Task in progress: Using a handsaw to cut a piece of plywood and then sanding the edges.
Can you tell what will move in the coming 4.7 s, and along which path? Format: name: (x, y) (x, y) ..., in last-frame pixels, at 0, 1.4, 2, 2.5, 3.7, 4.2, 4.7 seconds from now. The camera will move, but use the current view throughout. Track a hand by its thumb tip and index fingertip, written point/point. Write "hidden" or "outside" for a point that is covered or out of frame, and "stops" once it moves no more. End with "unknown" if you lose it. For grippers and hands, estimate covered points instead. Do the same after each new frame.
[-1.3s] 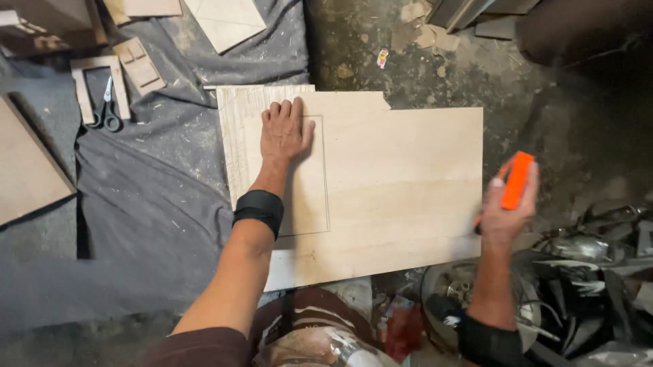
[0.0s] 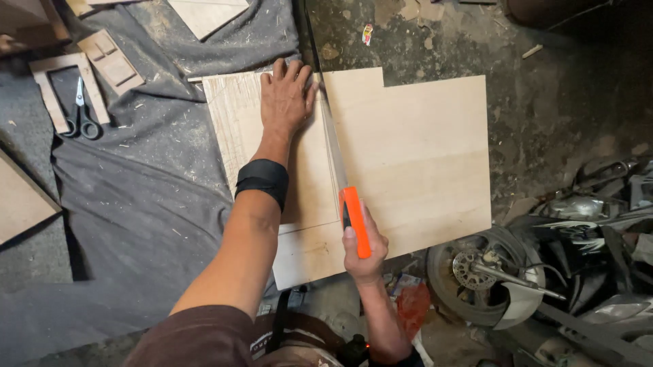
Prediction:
handsaw with orange handle: (346, 183) (350, 189) (343, 150) (349, 164) (336, 114) (342, 145) (334, 107)
left hand: (315, 84)/(306, 67) (318, 84)/(309, 67) (318, 83)/(308, 66) (305, 91)/(308, 63) (306, 109)/(305, 88) stops
right hand: (351, 228)/(363, 201) (352, 228)/(363, 204) (348, 187)/(358, 162) (355, 194)/(363, 168) (336, 139)/(345, 115) (348, 181)/(353, 156) (339, 148)/(344, 125)

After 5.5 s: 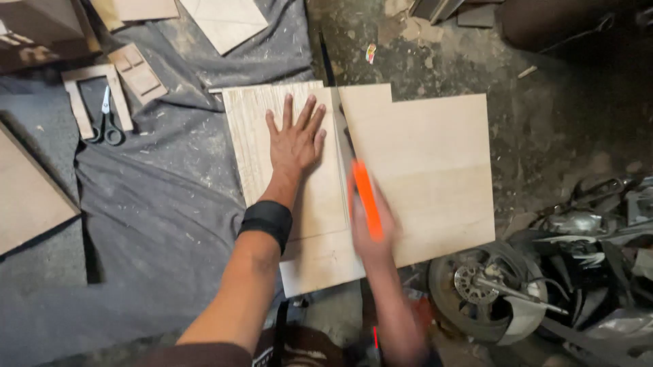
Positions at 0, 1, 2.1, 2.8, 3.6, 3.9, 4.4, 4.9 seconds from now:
handsaw with orange handle: (357, 165) (344, 132) (348, 142) (359, 145) (353, 133) (351, 139) (348, 144) (352, 145)
large notched plywood sheet: (386, 183) (375, 157) (387, 180) (385, 185) (386, 178) (386, 177) stops
left hand: (321, 127)/(321, 100) (318, 121)/(319, 95) (324, 134)/(322, 108) (322, 149)/(318, 124) (314, 155)/(314, 128) (319, 152)/(315, 122) (324, 153)/(316, 122) (323, 148)/(314, 117)
right hand: (360, 195)/(364, 169) (352, 169)/(358, 146) (353, 162)/(362, 142) (360, 157)/(365, 122) (353, 163)/(367, 138) (353, 167)/(366, 141) (351, 180)/(363, 156) (352, 179)/(363, 156)

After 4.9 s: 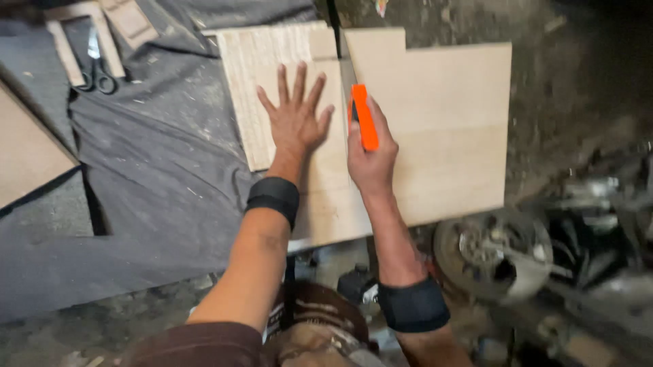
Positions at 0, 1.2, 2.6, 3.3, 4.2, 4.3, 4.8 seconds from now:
handsaw with orange handle: (358, 97) (374, 123) (361, 137) (373, 178) (374, 189) (370, 152) (369, 137)
large notched plywood sheet: (394, 131) (394, 141) (386, 138) (384, 146) (384, 142) (388, 129) (389, 130)
left hand: (328, 104)/(319, 70) (321, 118)/(317, 95) (329, 116)/(324, 85) (331, 119)/(326, 89) (331, 116)/(326, 85) stops
right hand: (358, 134)/(370, 109) (384, 128)/(385, 95) (363, 174)/(373, 151) (378, 208)/(383, 184) (377, 223)/(385, 197) (373, 195)/(380, 172) (373, 174)/(382, 152)

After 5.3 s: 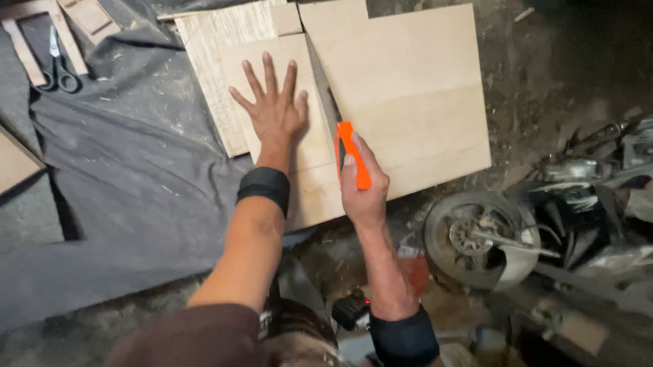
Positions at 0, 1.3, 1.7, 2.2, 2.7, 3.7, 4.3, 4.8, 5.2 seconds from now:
handsaw with orange handle: (343, 126) (337, 93) (341, 115) (337, 99) (327, 95) (334, 91) (331, 100) (335, 126) (345, 158)
large notched plywood sheet: (359, 100) (357, 72) (360, 103) (355, 92) (347, 91) (352, 81) (347, 92) (345, 71) (354, 100)
left hand: (303, 86)/(292, 54) (299, 79)/(287, 45) (297, 85)/(275, 49) (288, 53)/(268, 26) (288, 34)/outside (295, 52)/(254, 15) (296, 61)/(268, 27) (296, 76)/(284, 43) (299, 82)/(288, 50)
right hand: (347, 151)/(352, 129) (351, 145)/(354, 121) (350, 149)/(354, 123) (347, 129)/(351, 104) (338, 125)/(342, 99) (341, 122)/(345, 98) (340, 132)/(344, 107) (347, 165)/(352, 138) (355, 182)/(358, 154)

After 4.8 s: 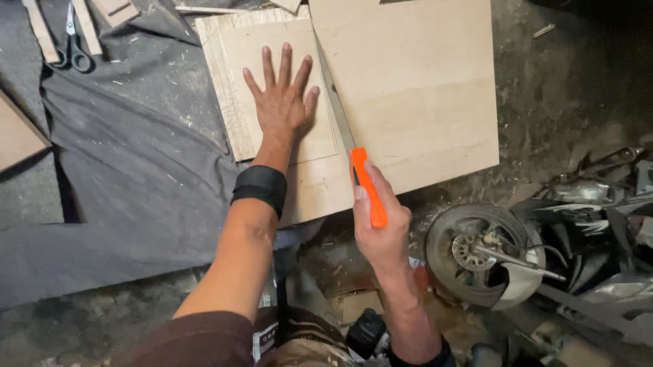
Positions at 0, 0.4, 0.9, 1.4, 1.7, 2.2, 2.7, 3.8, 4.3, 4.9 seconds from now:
handsaw with orange handle: (355, 149) (362, 181) (365, 155) (361, 121) (360, 171) (363, 150) (359, 163) (377, 179) (357, 122) (372, 183)
large notched plywood sheet: (367, 97) (372, 125) (374, 94) (377, 103) (374, 110) (381, 115) (371, 107) (381, 99) (377, 92) (374, 96)
left hand: (318, 96)/(311, 63) (320, 102)/(315, 70) (318, 109)/(309, 74) (321, 99)/(312, 62) (319, 100)/(310, 64) (322, 105)/(315, 69) (324, 115)/(317, 80) (322, 101)/(308, 66) (320, 97)/(309, 61) (319, 103)/(309, 68)
right hand: (362, 189)/(370, 163) (368, 207)/(375, 179) (367, 198)/(371, 174) (364, 171)/(369, 153) (365, 203)/(370, 179) (368, 199)/(374, 179) (367, 207)/(371, 187) (378, 217)/(387, 193) (358, 173)/(362, 154) (366, 219)/(375, 192)

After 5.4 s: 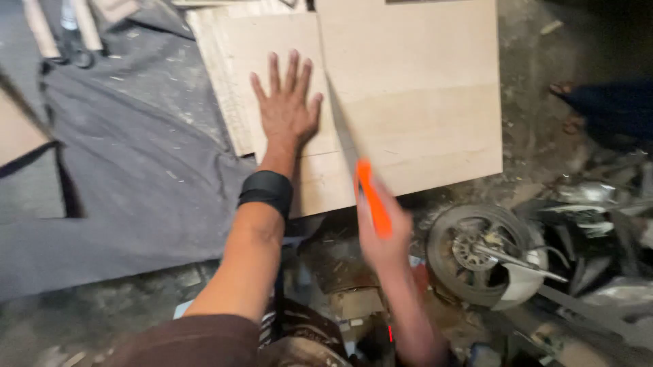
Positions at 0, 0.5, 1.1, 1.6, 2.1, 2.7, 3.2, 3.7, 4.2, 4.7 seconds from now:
handsaw with orange handle: (361, 165) (343, 117) (353, 148) (362, 171) (366, 179) (348, 123) (350, 137) (360, 158) (364, 168) (355, 156)
large notched plywood sheet: (371, 94) (373, 76) (368, 80) (368, 73) (371, 81) (376, 90) (371, 82) (372, 77) (373, 67) (370, 84)
left hand: (317, 85)/(305, 48) (317, 106)/(304, 71) (317, 104)/(307, 70) (315, 101)/(304, 64) (316, 104)/(306, 68) (318, 103)/(307, 68) (317, 105)/(306, 70) (318, 106)/(308, 70) (319, 101)/(308, 63) (317, 102)/(306, 64)
right hand: (358, 194)/(367, 170) (341, 150)/(352, 126) (356, 184)/(365, 161) (359, 205)/(369, 180) (362, 205)/(371, 179) (345, 151)/(353, 130) (350, 169)/(359, 146) (356, 190)/(365, 166) (362, 204)/(371, 178) (355, 182)/(362, 159)

